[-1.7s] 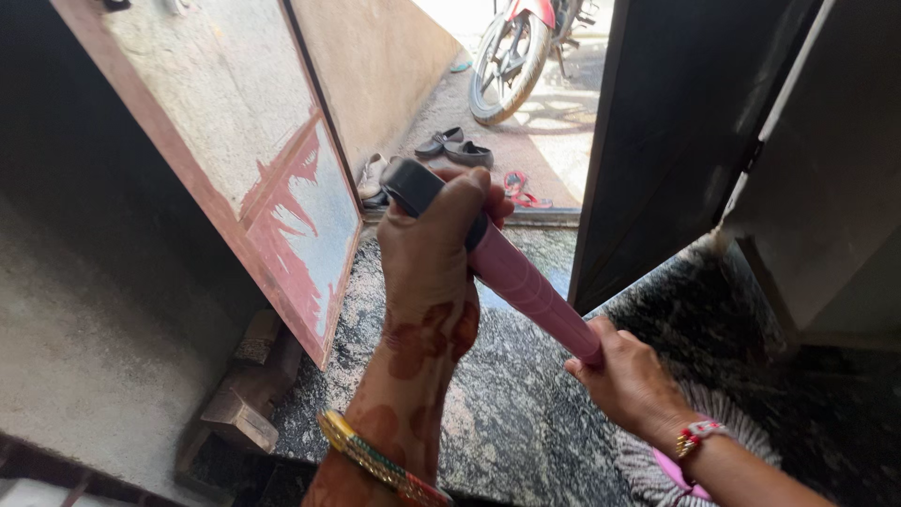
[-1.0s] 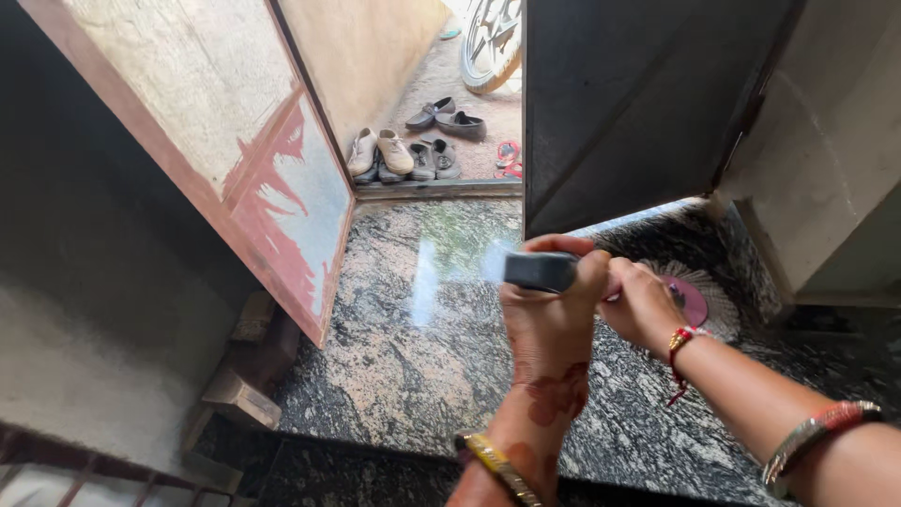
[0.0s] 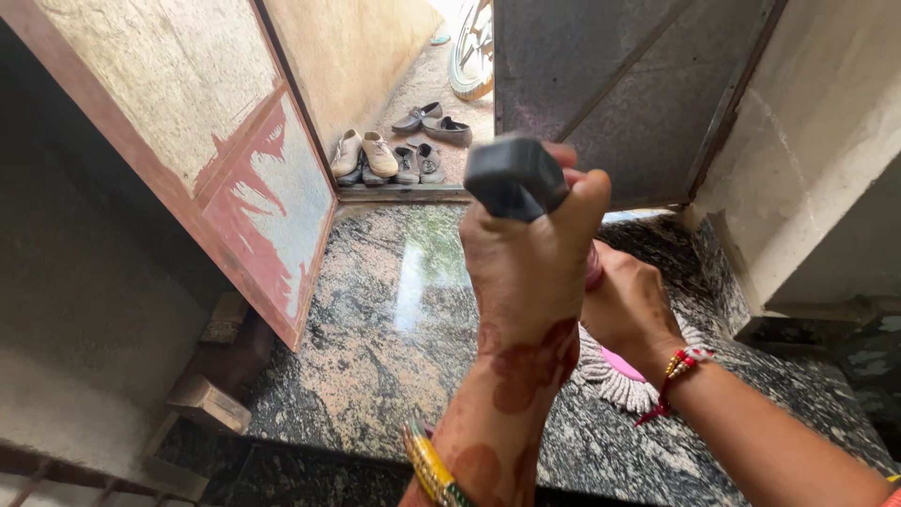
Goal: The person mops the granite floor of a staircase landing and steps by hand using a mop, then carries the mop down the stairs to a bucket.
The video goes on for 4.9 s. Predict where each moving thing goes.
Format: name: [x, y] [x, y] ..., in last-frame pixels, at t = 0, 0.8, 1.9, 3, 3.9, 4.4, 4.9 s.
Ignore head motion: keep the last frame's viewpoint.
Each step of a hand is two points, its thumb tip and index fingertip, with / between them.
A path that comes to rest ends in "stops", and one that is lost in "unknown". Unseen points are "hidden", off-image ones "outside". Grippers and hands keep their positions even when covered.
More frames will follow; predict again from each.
pink spin mop: [593, 270] [636, 270] [648, 240] [680, 250] [622, 228] [653, 256] [668, 274]
left hand: [599, 176]/[577, 163] [658, 278]/[634, 255] [667, 238]/[624, 223] [712, 268]/[686, 235] [641, 159]/[599, 124] [691, 268]/[661, 262] [692, 272]/[653, 257]
right hand: [557, 263]/[565, 250] [622, 271]/[618, 262] [641, 252]/[632, 243] [678, 262]/[668, 244] [622, 269]/[636, 239] [644, 260]/[645, 269] [672, 262]/[657, 270]

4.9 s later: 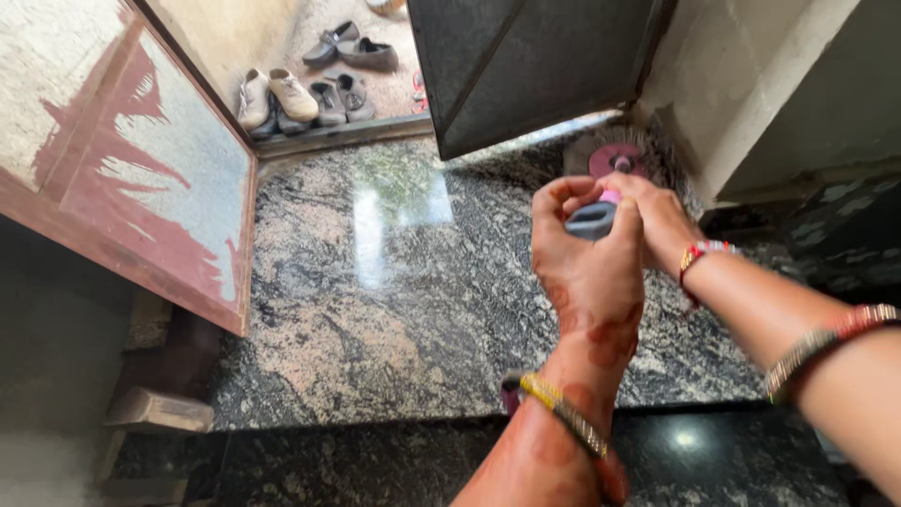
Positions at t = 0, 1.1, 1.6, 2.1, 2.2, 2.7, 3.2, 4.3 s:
pink spin mop: [608, 197] [517, 257] [425, 273] [525, 272] [566, 270] [671, 279] [683, 257] [494, 290]
left hand: [632, 196]/[588, 182] [363, 85]/[359, 110] [167, 49]/[190, 83] [376, 164]/[364, 171] [453, 182]/[428, 175] [628, 243]/[607, 239] [658, 180]/[628, 170] [277, 152]/[299, 161]
right hand: [613, 181]/[598, 191] [518, 283]/[549, 249] [437, 279]/[472, 256] [544, 285]/[561, 264] [574, 286]/[592, 261] [653, 292]/[667, 268] [667, 274]/[682, 250] [513, 298]/[523, 276]

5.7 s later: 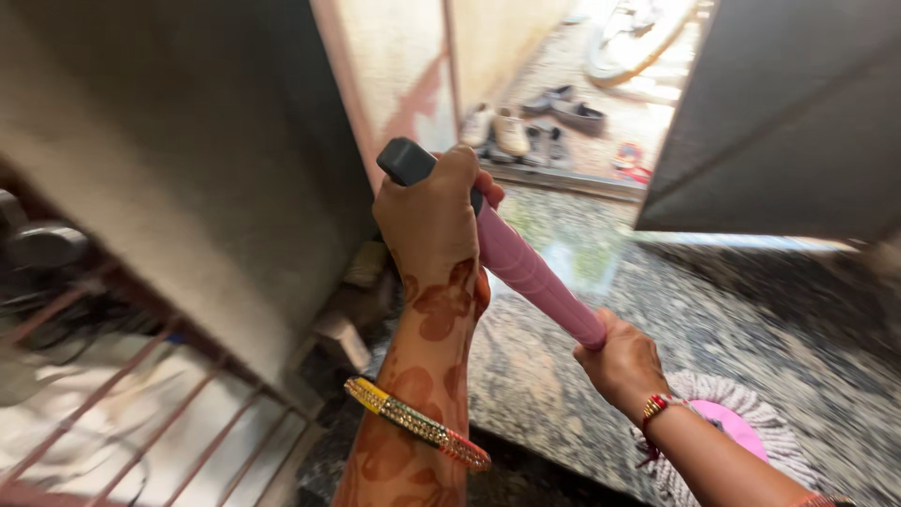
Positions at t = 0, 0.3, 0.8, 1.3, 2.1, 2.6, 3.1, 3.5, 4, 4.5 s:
pink spin mop: [581, 327] [515, 310] [736, 358] outside [722, 400] [461, 313] [489, 321] [750, 336] [895, 360] [871, 336]
left hand: [465, 159]/[474, 170] [371, 153]/[377, 171] [647, 210]/[650, 221] outside [645, 253]/[653, 264] [312, 181]/[316, 196] [319, 197]/[326, 210] [724, 290]/[705, 290] outside [893, 389]/outside
right hand: [580, 347]/[585, 326] [519, 331]/[523, 322] [710, 380]/[717, 355] outside [718, 422]/[729, 408] [482, 331]/[486, 310] [505, 338]/[506, 322] [734, 360]/[748, 331] [848, 332]/[861, 347] [836, 344]/[829, 353]

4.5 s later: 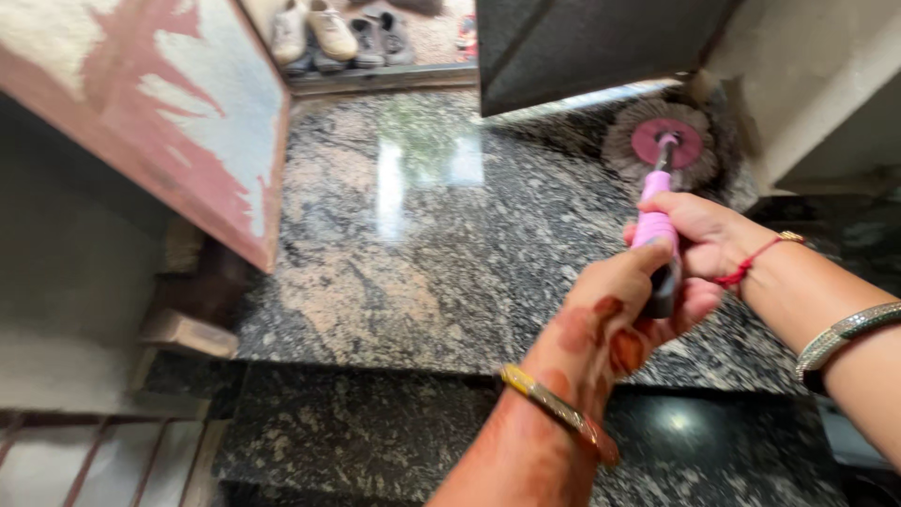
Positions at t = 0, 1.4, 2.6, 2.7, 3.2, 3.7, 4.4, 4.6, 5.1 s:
pink spin mop: [657, 190] [599, 176] [348, 255] [365, 258] [516, 272] [677, 301] [444, 311] [376, 323] [253, 361]
left hand: [667, 241]/[683, 260] [648, 237]/[643, 246] [428, 317]/[425, 327] [451, 327]/[449, 332] [632, 412]/[625, 412] [748, 487]/[734, 491] [444, 462]/[439, 470] [403, 473]/[403, 479] [307, 477]/[248, 449]
right hand: [641, 203]/[637, 214] [589, 222]/[599, 234] [368, 306]/[390, 317] [383, 303]/[401, 315] [529, 329]/[546, 349] [663, 362]/[670, 378] [430, 352]/[462, 323] [374, 371]/[403, 329] [278, 381]/[277, 356]

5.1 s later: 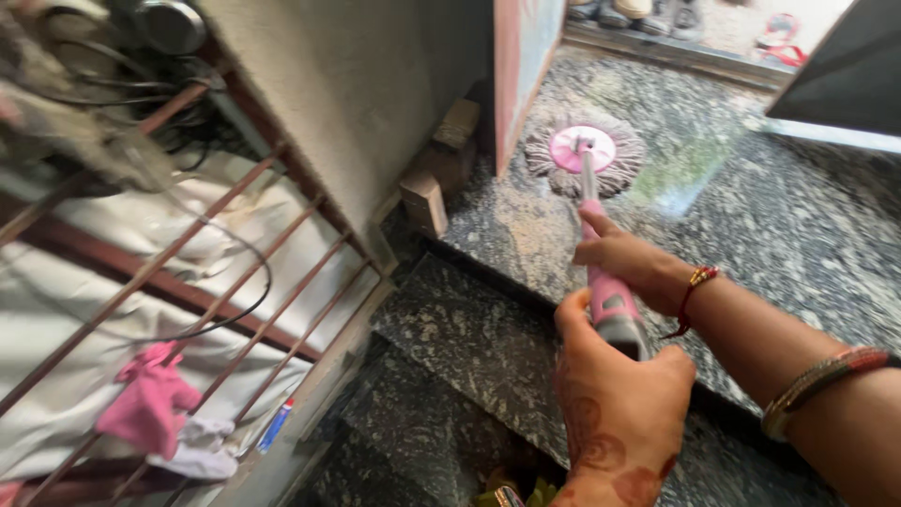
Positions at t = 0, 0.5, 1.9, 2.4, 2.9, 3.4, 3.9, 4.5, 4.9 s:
pink spin mop: [594, 225] [598, 218] [886, 256] [630, 215] [436, 191] [437, 187] [543, 196] outside [844, 254]
left hand: [664, 347]/[590, 295] [630, 231]/[552, 210] [844, 145]/[808, 145] [500, 99]/[486, 106] [191, 78]/[203, 93] [164, 20]/[166, 39] [329, 9]/[318, 15] outside outside/[835, 19]
right hand: [575, 257]/[568, 236] [589, 172]/[569, 219] [828, 272]/[833, 237] [608, 239]/[624, 205] [440, 219]/[449, 176] [436, 224]/[450, 188] [523, 229]/[540, 198] [841, 308]/[891, 289] [760, 271]/[805, 247]

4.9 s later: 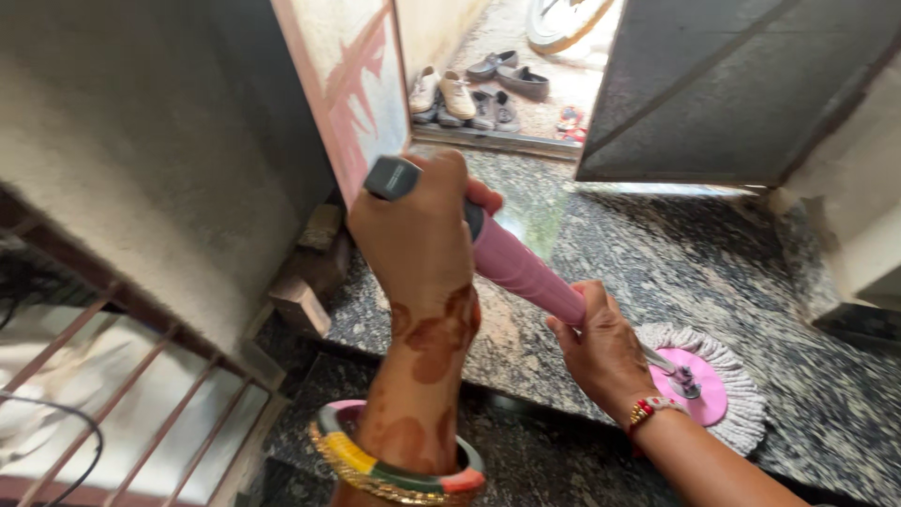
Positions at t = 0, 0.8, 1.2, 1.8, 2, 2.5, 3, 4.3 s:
pink spin mop: [566, 304] [299, 292] [260, 302] [429, 298] [559, 307] [685, 319] [462, 263] [570, 217]
left hand: [451, 158]/[460, 176] outside/[8, 163] outside [173, 119]/[187, 134] [408, 148]/[438, 170] [617, 231]/[604, 230] [356, 184]/[338, 201] [580, 204]/[558, 187]
right hand: [552, 320]/[574, 295] [324, 309]/[342, 274] [289, 323]/[301, 291] [438, 313]/[447, 289] [554, 324]/[560, 300] [662, 335]/[689, 311] [476, 279]/[492, 254] [558, 230]/[551, 214]

